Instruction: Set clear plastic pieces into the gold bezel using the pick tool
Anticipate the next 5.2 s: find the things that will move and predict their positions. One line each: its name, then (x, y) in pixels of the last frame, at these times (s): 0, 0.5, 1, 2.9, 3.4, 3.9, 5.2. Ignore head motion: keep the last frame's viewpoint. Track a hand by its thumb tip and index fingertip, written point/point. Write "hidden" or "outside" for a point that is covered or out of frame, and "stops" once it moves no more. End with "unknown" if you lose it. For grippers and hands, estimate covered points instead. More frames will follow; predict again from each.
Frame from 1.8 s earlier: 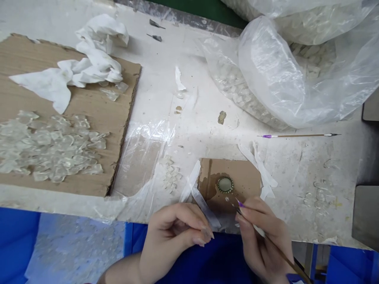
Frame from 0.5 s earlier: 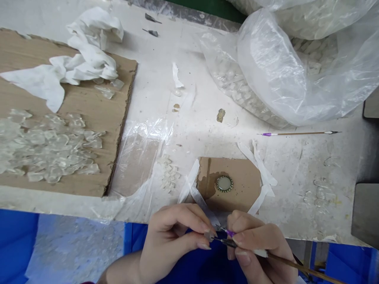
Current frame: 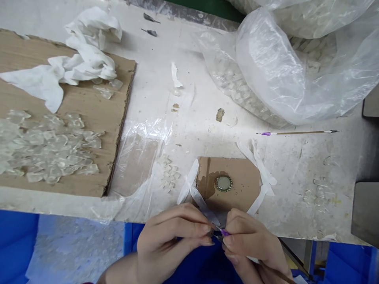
wooden pick tool with purple needle tip: (261, 261) (276, 238) (296, 253) outside hidden hidden (269, 249)
clear plastic piece: (211, 233) (212, 230) (210, 227) hidden hidden hidden (188, 248)
left hand: (213, 238)/(218, 237) (220, 234)/(217, 237) (223, 233)/(213, 232) unknown
right hand: (227, 249)/(217, 253) (235, 207)/(231, 204) (251, 232)/(248, 230) outside unknown

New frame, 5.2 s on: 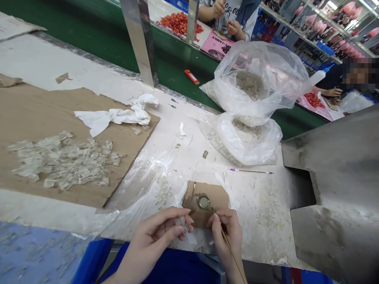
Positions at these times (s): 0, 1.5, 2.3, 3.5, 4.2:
wooden pick tool with purple needle tip: (229, 247) (254, 238) (269, 253) (229, 239) (233, 243)
clear plastic piece: (181, 226) (201, 251) (202, 250) (206, 252) (211, 258)
left hand: (186, 223)/(190, 214) (216, 275)/(216, 237) (208, 262)/(215, 235) (214, 276)/(218, 239) (215, 271)/(224, 243)
right hand: (213, 213)/(211, 217) (249, 237)/(227, 247) (264, 251)/(242, 252) (214, 253)/(207, 256) (215, 262)/(214, 265)

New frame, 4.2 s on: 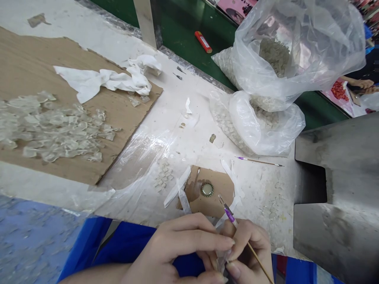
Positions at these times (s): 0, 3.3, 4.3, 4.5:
left hand: (225, 275)/(242, 249) (215, 270)/(237, 252) unknown
right hand: (228, 269)/(223, 267) (225, 266)/(224, 265) (230, 268)/(224, 276) (233, 262)/(224, 266)

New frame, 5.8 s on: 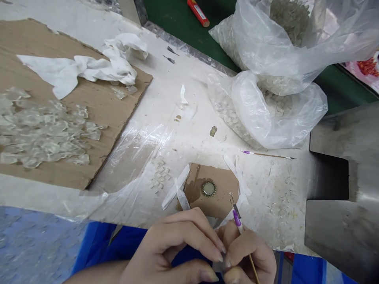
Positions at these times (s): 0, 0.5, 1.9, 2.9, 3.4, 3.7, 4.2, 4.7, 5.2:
wooden pick tool with purple needle tip: (248, 249) (237, 208) (250, 228) (247, 233) (253, 220) (249, 223) (253, 230) (240, 238) (240, 228)
left hand: (221, 269)/(233, 268) (79, 140)/(84, 137) (200, 210)/(201, 213) (200, 217)/(198, 225) (199, 211)/(205, 212) (205, 218)/(206, 212) (205, 220)/(204, 214) (202, 220)/(202, 224) (203, 219)/(203, 218)
right hand: outside/(216, 280) (251, 213)/(230, 192) (226, 213)/(217, 207) (219, 227)/(207, 220) (224, 202)/(220, 192) (220, 199)/(214, 190) (230, 229)/(221, 216) (217, 231)/(209, 220) (217, 200)/(210, 191)

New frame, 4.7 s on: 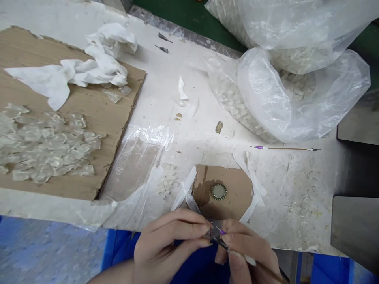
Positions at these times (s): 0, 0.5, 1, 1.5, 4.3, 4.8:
wooden pick tool with purple needle tip: (261, 267) (259, 245) (284, 268) (279, 267) outside (300, 272)
clear plastic piece: (209, 234) (208, 238) (209, 245) (209, 244) (232, 256) (239, 270)
left hand: (212, 239)/(213, 240) (214, 240)/(213, 238) (208, 243)/(208, 243) (209, 242)/(207, 241) (233, 260)/(223, 255) (245, 280)/(235, 273)
right hand: (231, 250)/(220, 242) (229, 208)/(220, 200) (251, 259)/(229, 252) (246, 257)/(226, 250) (296, 250)/(303, 250) unknown

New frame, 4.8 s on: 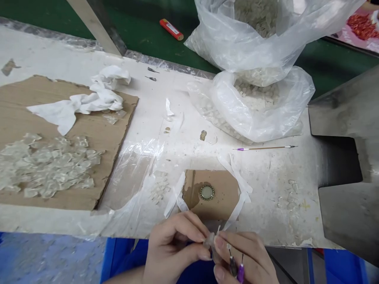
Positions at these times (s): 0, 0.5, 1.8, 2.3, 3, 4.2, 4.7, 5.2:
wooden pick tool with purple needle tip: (264, 243) (229, 236) (232, 231) (231, 235) (219, 247) (234, 231) (227, 235) (224, 236)
clear plastic piece: (210, 243) (203, 238) (176, 213) (182, 229) (184, 238) (184, 235) (194, 243) (192, 236)
left hand: (214, 250)/(207, 246) (211, 251)/(217, 228) (183, 217)/(181, 206) (189, 237)/(192, 218) (186, 251)/(190, 225) (189, 242)/(192, 221) (194, 245)/(198, 232) (201, 254)/(199, 216)

